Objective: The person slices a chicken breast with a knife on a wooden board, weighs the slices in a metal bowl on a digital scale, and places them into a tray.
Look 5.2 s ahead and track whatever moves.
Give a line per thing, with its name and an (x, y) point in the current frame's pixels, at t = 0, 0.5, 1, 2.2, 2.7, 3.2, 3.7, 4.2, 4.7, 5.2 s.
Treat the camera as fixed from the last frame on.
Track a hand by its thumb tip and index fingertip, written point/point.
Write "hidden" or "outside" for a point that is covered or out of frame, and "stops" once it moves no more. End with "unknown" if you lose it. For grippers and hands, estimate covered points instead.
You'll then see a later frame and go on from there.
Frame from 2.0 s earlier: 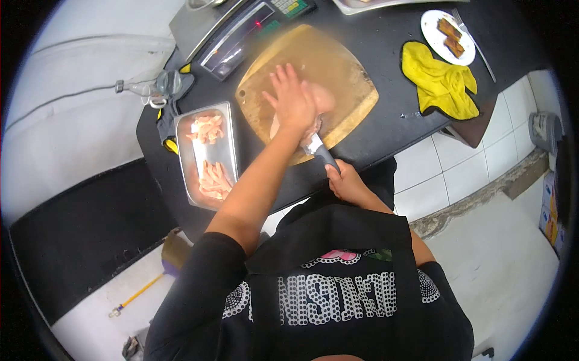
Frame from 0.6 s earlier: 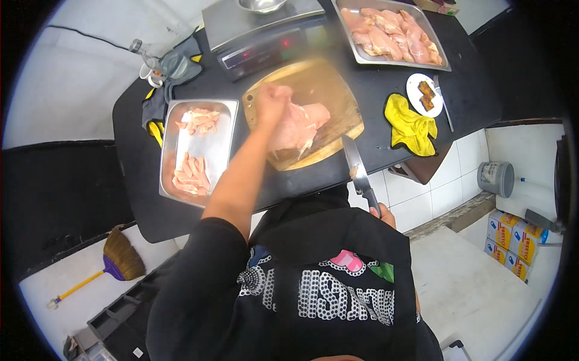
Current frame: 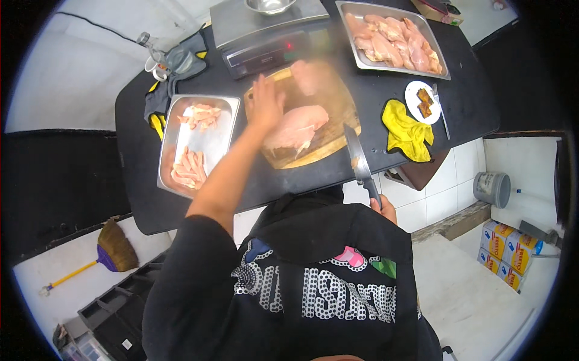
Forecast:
chef's knife with gray handle: (361, 163) (359, 166) (364, 157) (359, 126) (353, 118) (315, 102) (315, 101) (304, 93) (353, 128) (356, 135)
thin flat chicken slice: (307, 78) (307, 78) (316, 80) (296, 91) stops
left hand: (283, 97)/(273, 78) (264, 150)/(266, 142) (307, 64)/(296, 59) (275, 92)/(273, 80) (281, 87)/(276, 85) (287, 91)/(283, 86) (290, 91)/(284, 83) (288, 92)/(283, 83) (287, 88)/(282, 82) (312, 91)/(314, 88)
right hand: (372, 200)/(372, 208) (371, 201)/(371, 206) (381, 190)/(383, 194) (378, 155)/(381, 154) (371, 149)/(374, 143) (338, 126)/(328, 107) (337, 124)/(327, 107) (324, 114)/(314, 98) (377, 151)/(367, 133) (381, 163)/(373, 145)

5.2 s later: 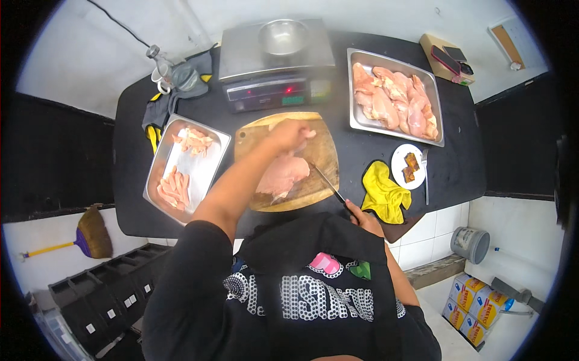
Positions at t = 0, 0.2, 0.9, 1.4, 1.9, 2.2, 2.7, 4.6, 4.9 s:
chef's knife with gray handle: (334, 190) (333, 190) (332, 189) (331, 188) (331, 189) (332, 188) (344, 183) (342, 182) (341, 178)
raw chicken strip: (306, 134) (306, 106) (280, 48) (280, 50) (283, 38) (286, 51) (310, 138) (310, 140) (295, 47)
left hand: (302, 139)/(305, 135) (305, 103)/(306, 98) (262, 28)/(261, 26) (281, 42)/(286, 36) (289, 41)/(283, 36) (294, 46)/(293, 42) (297, 124)/(296, 123) (304, 134)/(306, 128) (293, 46)/(289, 42)
right hand: (352, 221)/(348, 203) (353, 220)/(348, 202) (352, 217)/(347, 201) (349, 215)/(346, 198) (349, 214)/(345, 198) (348, 214)/(345, 198) (357, 213)/(356, 195) (354, 204)/(353, 189) (354, 204)/(353, 189)

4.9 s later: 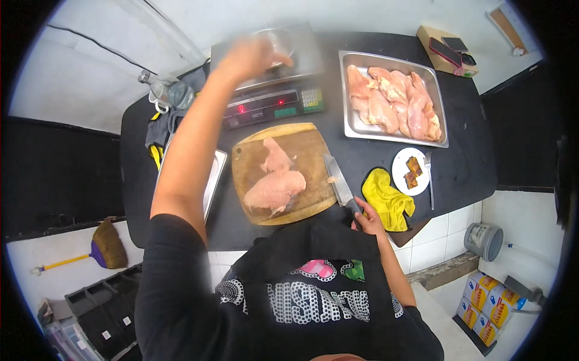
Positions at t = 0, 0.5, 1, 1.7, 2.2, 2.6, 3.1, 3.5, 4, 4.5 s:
chef's knife with gray handle: (342, 188) (335, 174) (311, 167) (334, 173) (337, 178) (342, 178) (326, 181) (332, 192) (343, 178) (339, 174)
thin flat chicken slice: (277, 158) (277, 158) (277, 158) (277, 158) (277, 158) (277, 158) (277, 158) (278, 160) (299, 141) (299, 146)
raw chicken strip: (281, 59) (267, 56) (267, 56) (267, 56) (270, 58) (236, 63) (185, 200) stops
left hand: (277, 59)/(273, 56) (317, 161)/(305, 145) (257, 150)/(259, 151) (190, 102)/(189, 91) (277, 59)/(267, 59) (226, 53)/(223, 53) (229, 160)/(224, 149) (278, 151)/(273, 146) (285, 137)/(277, 128) (301, 144)/(292, 143)
right hand: (355, 214)/(354, 198) (346, 209)/(350, 187) (328, 205)/(329, 182) (346, 202)/(351, 180) (347, 207)/(349, 187) (349, 208)/(351, 188) (342, 204)/(338, 186) (348, 220)/(346, 202) (354, 206)/(354, 188) (351, 202)/(350, 183)

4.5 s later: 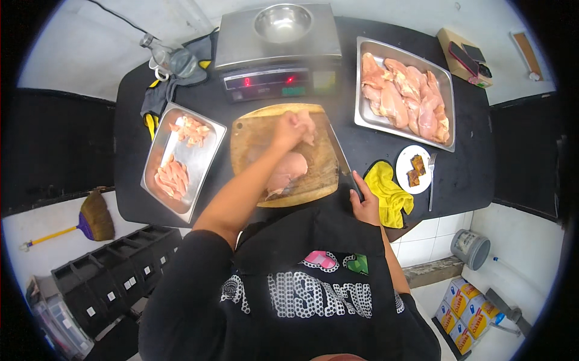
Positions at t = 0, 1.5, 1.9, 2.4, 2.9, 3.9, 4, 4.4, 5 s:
chef's knife with gray handle: (344, 162) (310, 142) (311, 139) (311, 137) (312, 138) (343, 172) stops
thin flat chicken slice: (307, 127) (295, 138) stops
raw chicken strip: hidden (300, 124) (300, 124) (300, 124) (300, 124) (301, 124) (300, 122) (294, 76) (275, 39)
left hand: (307, 126)/(297, 124) (286, 129)/(278, 118) (294, 131)/(282, 117) (293, 131)/(282, 115) (292, 132)/(284, 119) (287, 121)/(292, 112) (289, 115)/(291, 107) (289, 73)/(282, 66) (248, 25)/(249, 16)
right hand: (352, 192)/(354, 173) (331, 170)/(324, 152) (333, 168)/(325, 150) (331, 165)/(323, 146) (335, 166)/(325, 148) (363, 203)/(358, 184) (363, 203)/(357, 185) (358, 205)/(355, 186) (358, 206)/(355, 188)

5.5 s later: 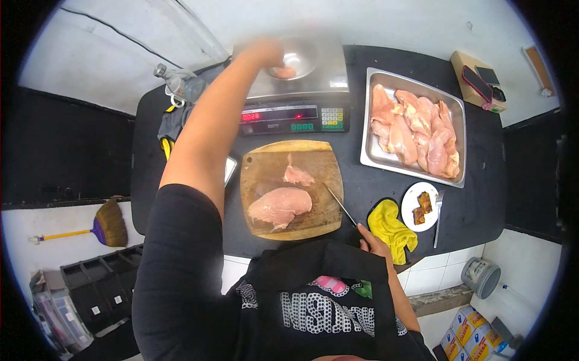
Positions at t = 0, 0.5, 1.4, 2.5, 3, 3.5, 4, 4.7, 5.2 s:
chef's knife with gray handle: (346, 213) (347, 215) (361, 213) (331, 174) (329, 171) (350, 197) (339, 204) (365, 202) (363, 202)
raw chicken strip: (284, 71) (285, 71) (318, 168) (318, 169) (318, 169) (318, 169) (318, 169) (322, 167) (260, 168)
left hand: (280, 67)/(275, 59) (290, 72)/(280, 68) (306, 144)/(308, 140) (312, 154)/(311, 150) (312, 155)/(311, 153) (315, 164)/(319, 153) (261, 147)/(260, 145) (308, 152)/(307, 147) (270, 168)/(266, 166)
right hand: (363, 243)/(361, 226) (361, 244)/(360, 227) (368, 238)/(371, 221) (342, 200)/(340, 182) (341, 196)/(338, 178) (365, 226)/(354, 211) (361, 234)/(352, 222) (374, 237)/(374, 220) (374, 237)/(373, 220)

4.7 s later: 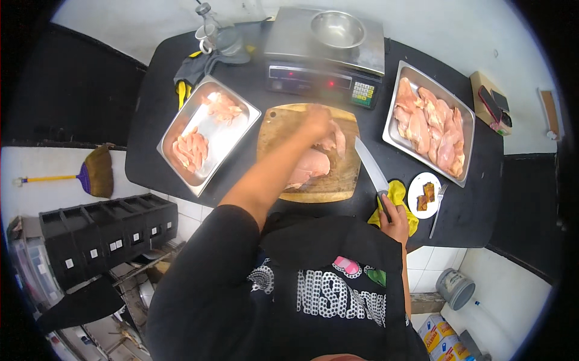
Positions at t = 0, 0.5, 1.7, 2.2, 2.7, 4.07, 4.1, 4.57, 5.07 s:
chef's knife with gray handle: (377, 178) (375, 177) (364, 183) (323, 171) (356, 175) (319, 162) (328, 160) (339, 169) (324, 172)
large raw chicken breast: (306, 168) (306, 168) (301, 172) (286, 158) (293, 151) (295, 149) (295, 149) (301, 146) (301, 146)
thin flat chicken slice: (327, 143) (327, 143) (327, 143) (327, 143) (336, 133) stops
raw chicken strip: (339, 138) (287, 121) (201, 145) stops
left hand: (327, 122)/(326, 117) (298, 123)/(294, 120) (317, 167)/(324, 149) (291, 174)/(292, 160) (262, 166)/(254, 152) (283, 155)/(273, 152) (282, 156)/(273, 153) (303, 156)/(300, 132) (308, 153)/(305, 131)
right hand: (381, 213)/(383, 196) (379, 214)/(382, 196) (368, 212)/(372, 196) (333, 192)/(331, 179) (358, 201)/(361, 187) (330, 191)/(332, 177) (334, 190)/(336, 178) (339, 196)/(344, 179) (331, 202)/(330, 182)

